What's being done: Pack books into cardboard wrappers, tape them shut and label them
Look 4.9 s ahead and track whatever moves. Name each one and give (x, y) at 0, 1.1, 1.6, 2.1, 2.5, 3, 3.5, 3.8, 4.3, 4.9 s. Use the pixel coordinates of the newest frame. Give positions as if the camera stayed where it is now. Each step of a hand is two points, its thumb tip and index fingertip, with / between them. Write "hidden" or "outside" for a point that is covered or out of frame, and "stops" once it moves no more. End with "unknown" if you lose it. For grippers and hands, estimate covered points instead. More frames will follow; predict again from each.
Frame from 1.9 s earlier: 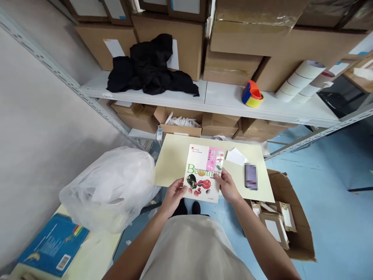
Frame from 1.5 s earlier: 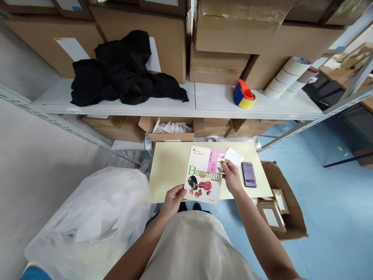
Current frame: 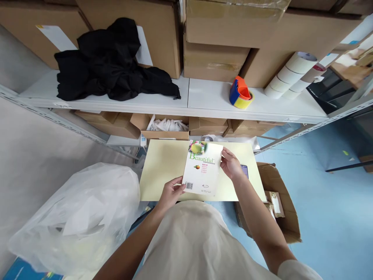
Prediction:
white and pink book with fruit cover: (202, 169) (198, 163) (193, 162) (192, 165) (192, 166) (173, 160) (161, 155) stops
left hand: (187, 185)/(187, 177) (190, 186)/(193, 182) (170, 173)/(182, 171) (176, 177)/(177, 169) (177, 175)/(176, 166) (160, 169)/(161, 161) (149, 163)/(154, 159) (148, 164)/(153, 159) (169, 146)/(171, 138) (242, 94)/(238, 89)
right hand: (221, 151)/(218, 148) (202, 161)/(213, 137) (207, 159)/(206, 150) (206, 173)/(207, 155) (206, 173)/(208, 158) (183, 164)/(184, 153) (171, 159)/(171, 150) (171, 161)/(169, 152) (191, 142)/(191, 135) (246, 95)/(250, 94)

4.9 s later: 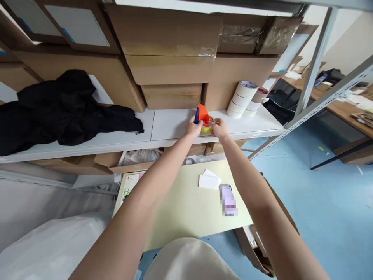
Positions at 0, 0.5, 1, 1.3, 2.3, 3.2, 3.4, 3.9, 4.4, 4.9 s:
orange and blue tape dispenser: (203, 120) (209, 177) (206, 203) (207, 205) (206, 198) (203, 203) stops
left hand: (204, 120)/(200, 116) (209, 189)/(202, 179) (207, 215)/(202, 203) (209, 218)/(203, 204) (192, 225)/(188, 217) outside outside outside outside outside
right hand: (207, 121)/(212, 118) (217, 190)/(220, 179) (212, 214)/(213, 204) (213, 216)/(215, 206) (210, 208)/(210, 198) outside unknown

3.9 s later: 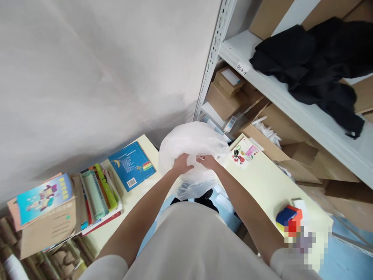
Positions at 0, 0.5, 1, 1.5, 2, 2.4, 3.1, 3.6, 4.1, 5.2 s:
white foam wrapping sheet: hidden (219, 154) (221, 164) (228, 216) (228, 216) (228, 216) (228, 216) (228, 216) hidden hidden
white foam wrapping sheet: hidden hidden hidden hidden hidden hidden (224, 140) (259, 142) (266, 177) (239, 187)
left hand: (193, 166)/(191, 156) (206, 156)/(205, 158) (209, 187)/(209, 181) (191, 170)/(194, 167) (189, 164)/(192, 163) (191, 154)/(193, 154) (198, 143)/(194, 143) (235, 169)/(238, 166) (255, 170)/(254, 151) (236, 189)/(237, 173)
right hand: (197, 159)/(196, 158) (231, 141)/(229, 141) (249, 153)/(243, 152) (207, 160)/(205, 160) (199, 167)/(199, 165) (192, 171)/(193, 168) (271, 118)/(264, 126) (232, 187)/(250, 151) (309, 205)/(290, 195) (255, 209)/(264, 201)

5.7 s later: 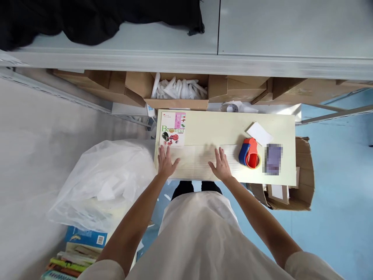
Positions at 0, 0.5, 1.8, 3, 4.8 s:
white and pink book with fruit cover: (173, 129) (172, 128) (222, 161) (213, 159) (183, 157)
white foam wrapping sheet: (198, 161) (195, 161) (195, 161) (200, 157) (184, 156)
left hand: (179, 158)/(168, 146) (162, 136)/(163, 136) (210, 174)/(217, 164) (208, 163)/(207, 160) (168, 161)/(171, 160)
right hand: (209, 161)/(215, 148) (177, 138)/(179, 133) (232, 174)/(240, 165) (205, 175)/(206, 163) (169, 167)/(169, 161)

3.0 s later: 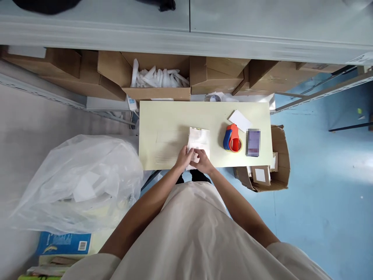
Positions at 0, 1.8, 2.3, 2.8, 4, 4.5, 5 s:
white and pink book with fruit cover: (199, 145) (169, 147) (171, 147) (156, 119) stops
white foam wrapping sheet: (186, 146) (170, 147) (172, 148) (157, 119) stops
left hand: (194, 150)/(193, 148) (153, 153)/(157, 152) (164, 166)/(160, 159) (153, 138)/(148, 132) (153, 210)/(151, 199) outside outside
right hand: (191, 162)/(192, 151) (155, 159)/(155, 153) unknown

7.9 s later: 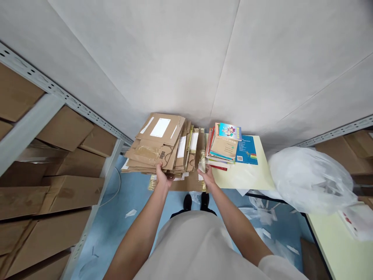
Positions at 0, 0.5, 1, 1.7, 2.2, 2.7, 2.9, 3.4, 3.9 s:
flat cardboard wrapper with white labels: (185, 177) (185, 177) (186, 176) (190, 170) (202, 168) (221, 184) (241, 188) (309, 229) outside
stack of flattened cardboard wrappers: (161, 144) (159, 142) (160, 142) (154, 143) (155, 145) (158, 155) (163, 157) (191, 166) hidden
left hand: (162, 162)/(166, 163) (160, 162)/(165, 163) (160, 162)/(165, 162) (157, 161)/(163, 160) (166, 166)/(166, 167) (173, 168)/(183, 176) (186, 174)/(189, 180) (247, 197)/(241, 193) outside
right hand: (198, 170)/(203, 165) (197, 170)/(201, 163) (198, 165)/(196, 165) (205, 162)/(204, 164) (209, 167)/(209, 172) (258, 194)/(260, 201) (281, 203)/(277, 205) outside outside

